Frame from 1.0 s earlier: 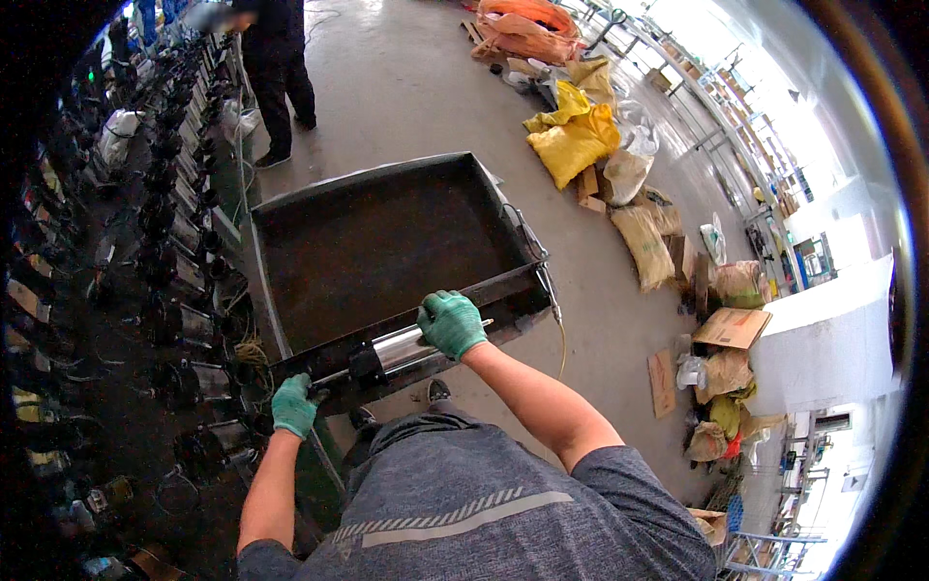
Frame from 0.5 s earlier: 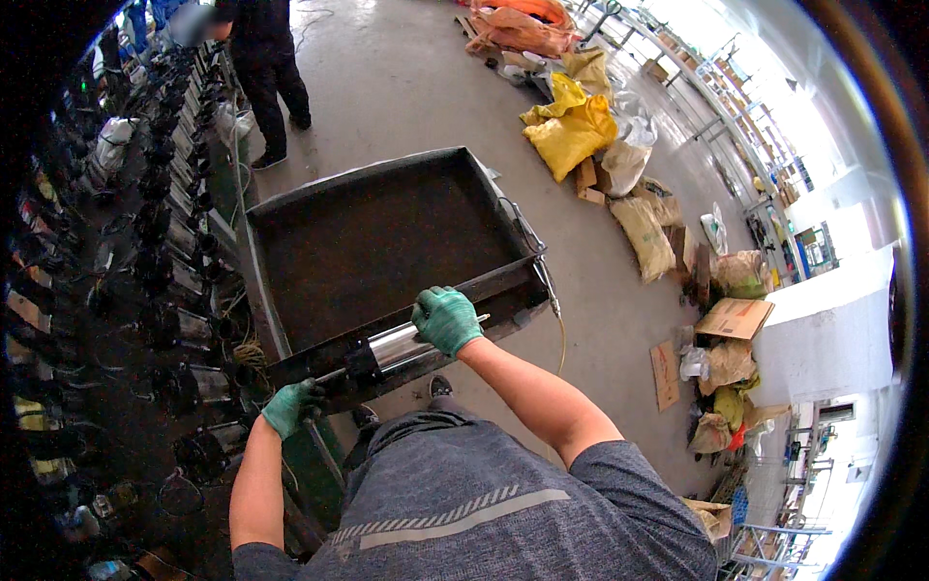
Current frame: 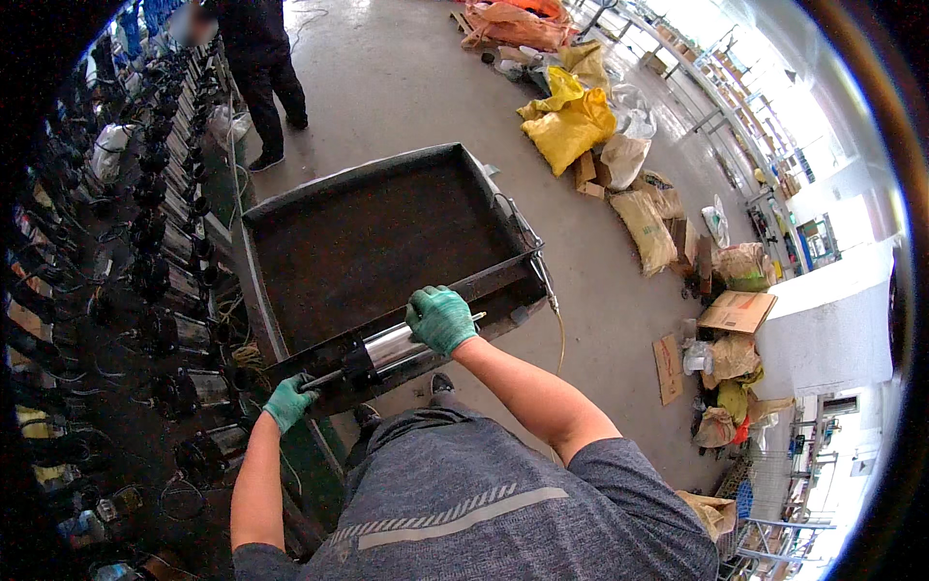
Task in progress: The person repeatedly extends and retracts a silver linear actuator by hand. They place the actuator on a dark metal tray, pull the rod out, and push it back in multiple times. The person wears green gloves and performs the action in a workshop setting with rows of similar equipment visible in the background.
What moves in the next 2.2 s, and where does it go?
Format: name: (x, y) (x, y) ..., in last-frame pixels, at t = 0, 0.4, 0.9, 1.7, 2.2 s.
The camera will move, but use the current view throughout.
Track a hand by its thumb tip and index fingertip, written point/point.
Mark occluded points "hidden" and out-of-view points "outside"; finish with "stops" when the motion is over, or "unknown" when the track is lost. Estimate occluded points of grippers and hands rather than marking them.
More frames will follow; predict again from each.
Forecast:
metal air nozzle with yellow hose: (544, 277) (544, 277) (544, 280) (380, 359) (302, 441)
left hand: (317, 394)/(315, 386) (312, 388)/(310, 376) (297, 409)/(286, 396) (355, 336)/(355, 326) (273, 385)/(281, 391)
right hand: (411, 307)/(419, 307) (407, 310)/(416, 307) (545, 301)/(555, 302) (391, 393)/(378, 372) (414, 309)/(413, 303)

